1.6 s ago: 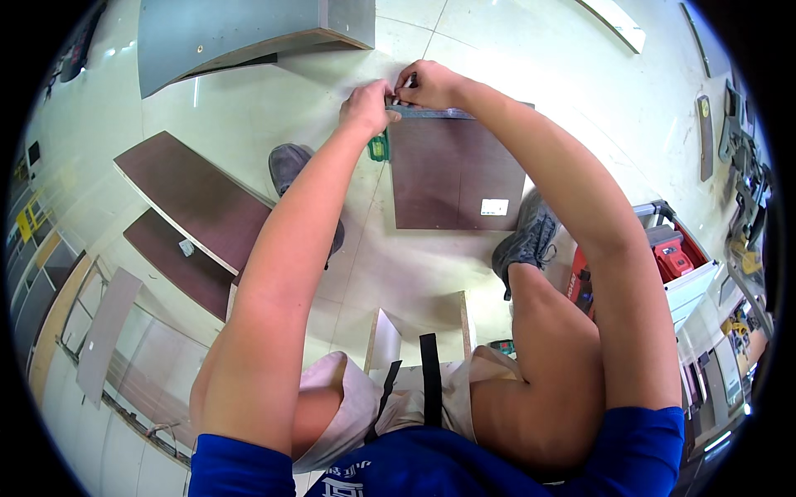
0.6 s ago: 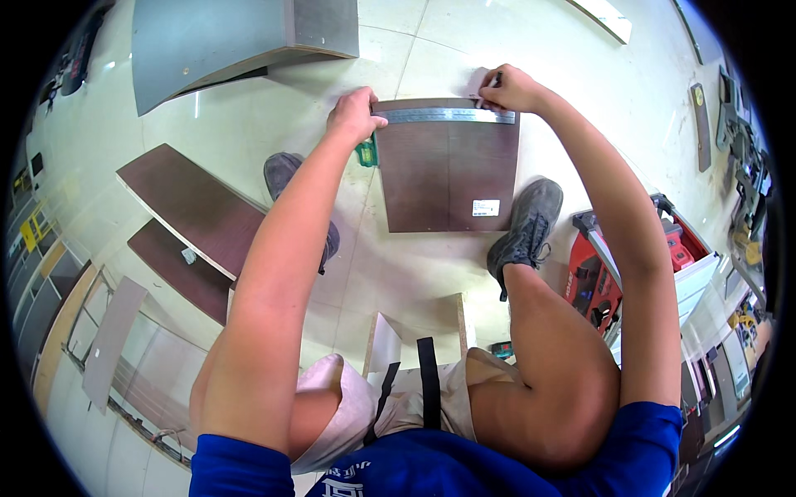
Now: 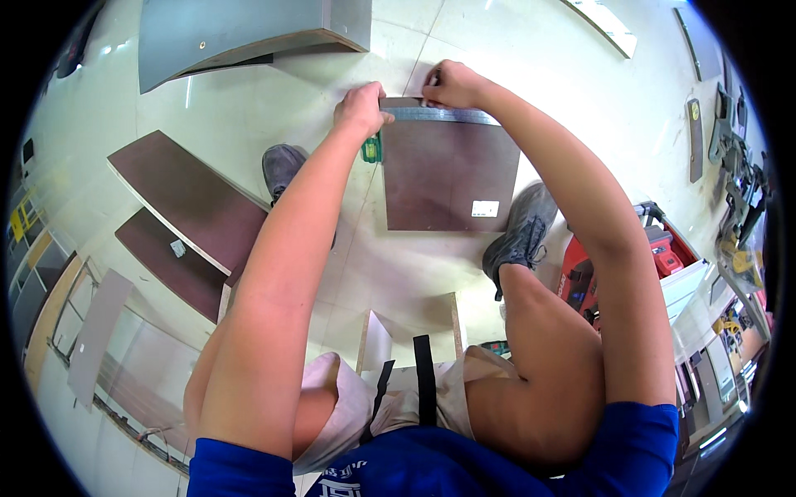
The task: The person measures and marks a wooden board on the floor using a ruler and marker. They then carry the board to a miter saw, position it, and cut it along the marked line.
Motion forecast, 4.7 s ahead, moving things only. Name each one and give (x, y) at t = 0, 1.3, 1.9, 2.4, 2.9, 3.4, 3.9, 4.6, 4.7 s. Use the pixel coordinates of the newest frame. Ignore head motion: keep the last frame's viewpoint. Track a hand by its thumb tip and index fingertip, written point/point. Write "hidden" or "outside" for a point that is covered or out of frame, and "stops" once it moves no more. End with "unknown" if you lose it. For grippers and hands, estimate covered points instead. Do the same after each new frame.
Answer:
combination square with green head and steel ruler: (425, 113) (431, 114) (429, 114) (428, 113) (425, 113) (410, 101) (409, 149) (424, 225) (418, 229)
white marker pen: (433, 84) (536, 87) (480, 85) (524, 90) (568, 208) (530, 205) (541, 208) (490, 210) (482, 216)
left hand: (388, 119)/(378, 98) (387, 119)/(376, 97) (384, 119)/(373, 97) (382, 118)/(370, 98) (381, 118)/(361, 97) (366, 115)/(342, 109) (366, 168)/(361, 169) (387, 228)/(384, 226) (377, 232)/(375, 228)
right hand: (427, 93)/(431, 98) (531, 97)/(541, 109) (470, 88)/(473, 98) (523, 99)/(527, 107) (561, 197)/(548, 192) (524, 198)/(514, 195) (536, 198)/(528, 192) (483, 234)/(482, 217) (476, 238)/(474, 221)

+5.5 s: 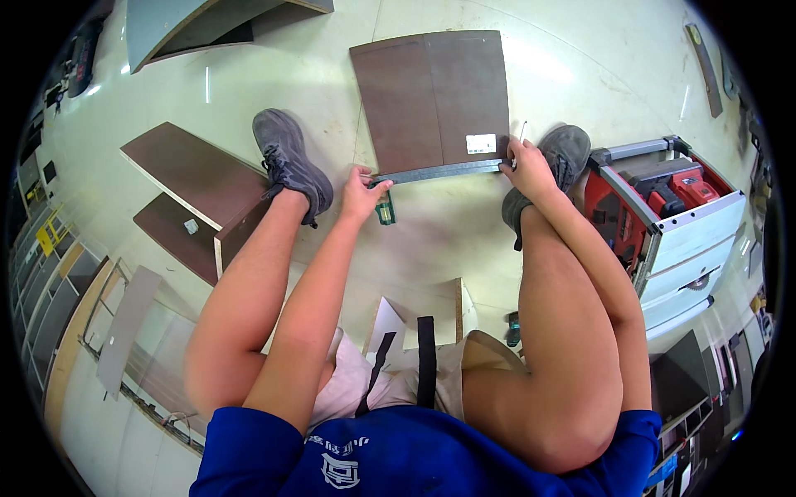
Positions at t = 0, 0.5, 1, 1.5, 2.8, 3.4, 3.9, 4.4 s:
left hand: (389, 183)/(370, 175) (385, 179)/(380, 176) (381, 180)/(377, 176) (388, 177)/(374, 177) (381, 61)/(345, 49) (418, 41)/(417, 30) stops
right hand: (505, 168)/(512, 152) (502, 167)/(510, 155) (500, 170)/(509, 158) (502, 169)/(510, 158) (495, 157)/(509, 112) stops

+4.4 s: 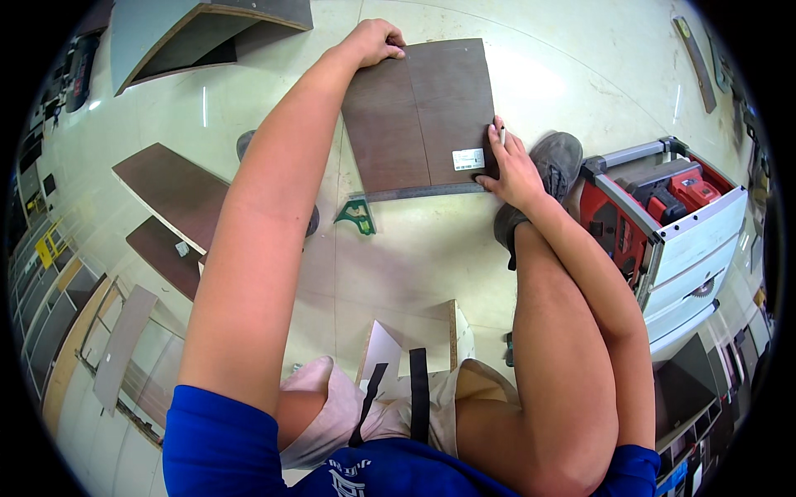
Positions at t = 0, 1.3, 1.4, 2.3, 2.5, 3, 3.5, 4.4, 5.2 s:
combination square with green head and steel ruler: (405, 193) (403, 193) (403, 193) (400, 176) stops
left hand: (402, 55)/(403, 45) (358, 208)/(346, 204) (358, 207)/(347, 204) (348, 188)/(344, 186) (349, 187)/(342, 184) (356, 128)/(343, 123) (356, 122)/(339, 114) (403, 55)/(400, 45) (351, 123)/(341, 108)
right hand: (484, 179)/(494, 126) (484, 181)/(485, 131) (484, 181)/(485, 131) (484, 177)/(483, 131) (486, 178)/(485, 131) (487, 163)/(500, 122) (487, 166)/(498, 122) unknown

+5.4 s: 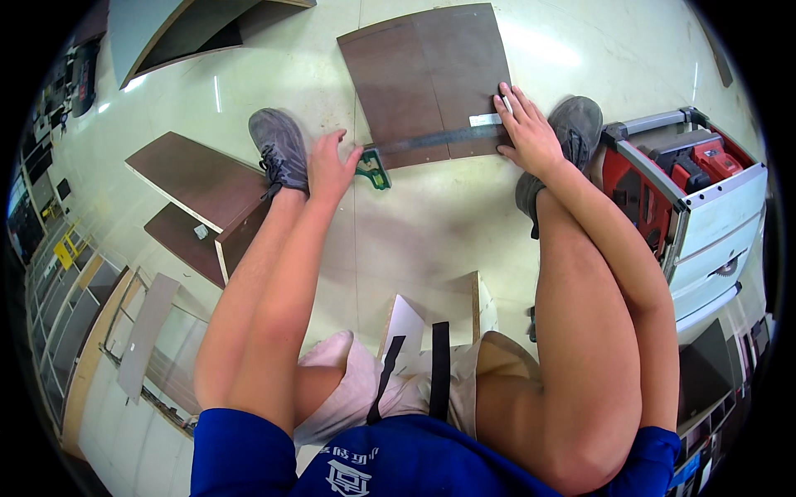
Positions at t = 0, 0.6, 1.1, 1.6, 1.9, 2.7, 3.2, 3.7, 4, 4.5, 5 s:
left hand: (357, 146)/(343, 132) (364, 155)/(362, 148) (364, 158)/(364, 150) (376, 148)/(366, 153) (379, 150)/(366, 153) (385, 153)/(366, 157) (385, 151)/(370, 153) stops

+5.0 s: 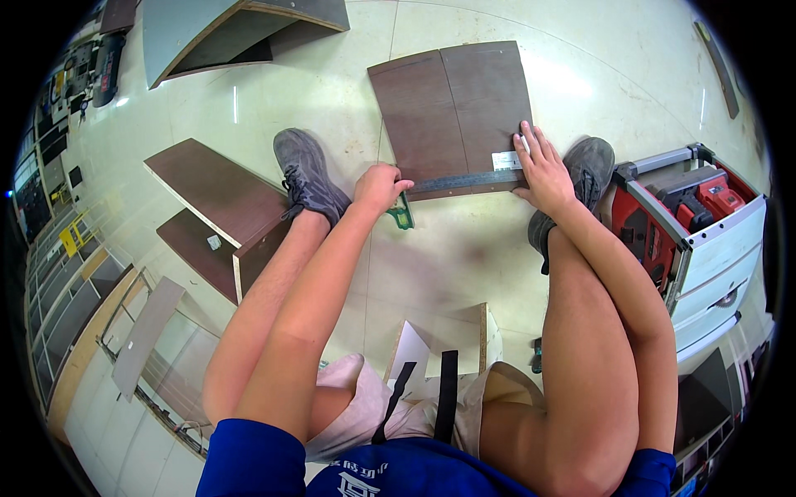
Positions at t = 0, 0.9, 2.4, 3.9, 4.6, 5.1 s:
white marker pen: (524, 144) (523, 141) (530, 140) (553, 134) (540, 140) (532, 144)
right hand: (521, 191)/(517, 136) (521, 187)/(517, 134) (520, 178)/(522, 131) (524, 175)/(539, 124) unknown

